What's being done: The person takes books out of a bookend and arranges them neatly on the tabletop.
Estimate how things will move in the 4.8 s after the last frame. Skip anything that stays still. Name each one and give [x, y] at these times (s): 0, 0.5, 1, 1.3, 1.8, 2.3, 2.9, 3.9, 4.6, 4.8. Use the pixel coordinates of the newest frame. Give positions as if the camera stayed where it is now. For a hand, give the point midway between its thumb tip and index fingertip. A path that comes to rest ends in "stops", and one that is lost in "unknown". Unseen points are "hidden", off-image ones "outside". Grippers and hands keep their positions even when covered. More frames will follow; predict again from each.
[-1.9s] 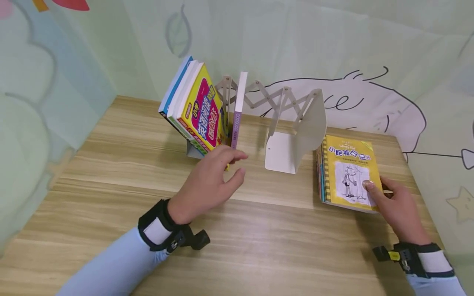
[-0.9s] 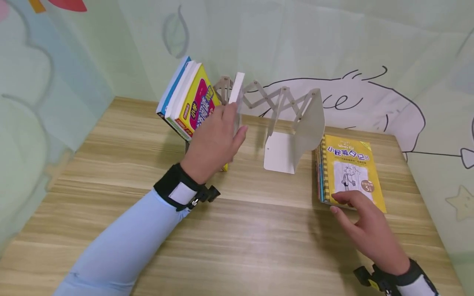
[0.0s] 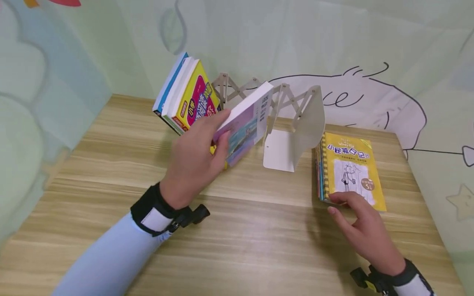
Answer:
purple and white book with whale cover: [245, 126] [266, 190] [282, 211] [300, 200] [360, 175] [355, 174] stops
yellow and pink English reading book: [200, 105] [200, 105] [200, 105] [200, 105] [200, 105] [200, 105] [200, 105] [200, 105] [202, 119] [204, 118]
left hand: [223, 126] [232, 166] [251, 179] [244, 167] [236, 164] [231, 166] [233, 169] [184, 124] [199, 128] [198, 122]
right hand: [319, 202] [312, 201] [300, 215] [315, 206] [365, 185] [373, 181] [358, 180] [356, 184] stops

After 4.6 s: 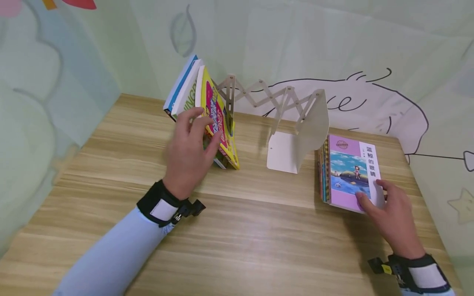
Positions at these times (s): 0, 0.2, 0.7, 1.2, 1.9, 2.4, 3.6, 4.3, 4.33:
yellow and pink English reading book: [216, 117] [216, 116] [213, 119] [204, 119] [276, 207] [269, 212] [261, 219] stops
left hand: [207, 128] [206, 122] [194, 133] [176, 150] [219, 207] [229, 189] [208, 146] [183, 120] [185, 120]
right hand: [358, 186] [357, 186] [367, 186] [354, 185] [311, 200] [296, 204] [280, 203] [282, 209] [282, 209]

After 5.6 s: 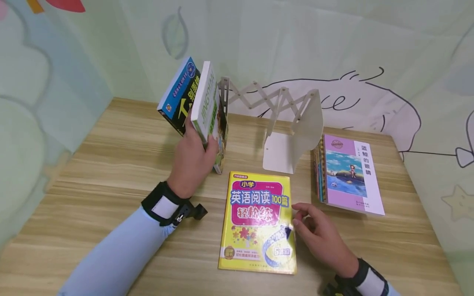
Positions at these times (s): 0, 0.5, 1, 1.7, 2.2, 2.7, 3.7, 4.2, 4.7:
white and green JINGDIAN book: [212, 115] [209, 107] [228, 140] [267, 208] [264, 212] [262, 215] [258, 215] stops
blue book with cartoon rabbit: [183, 99] [183, 99] [183, 99] [183, 99] [183, 99] [183, 99] [196, 111] [195, 113] [178, 113]
left hand: [198, 123] [190, 133] [192, 165] [231, 187] [203, 147] [183, 133] [174, 126] [170, 120] [145, 126]
right hand: [283, 213] [289, 209] [293, 205] [290, 220] [286, 231] [281, 231] [279, 237] [282, 230] [282, 223]

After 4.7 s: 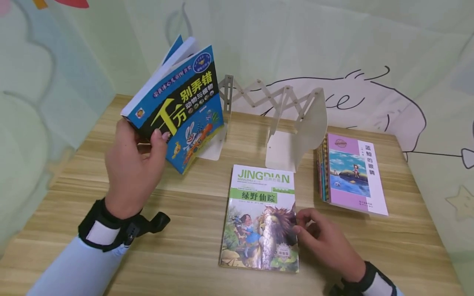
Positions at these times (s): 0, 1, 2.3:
blue book with cartoon rabbit: [183, 112] [286, 216] [265, 215]
left hand: [149, 124] [218, 213] [208, 161]

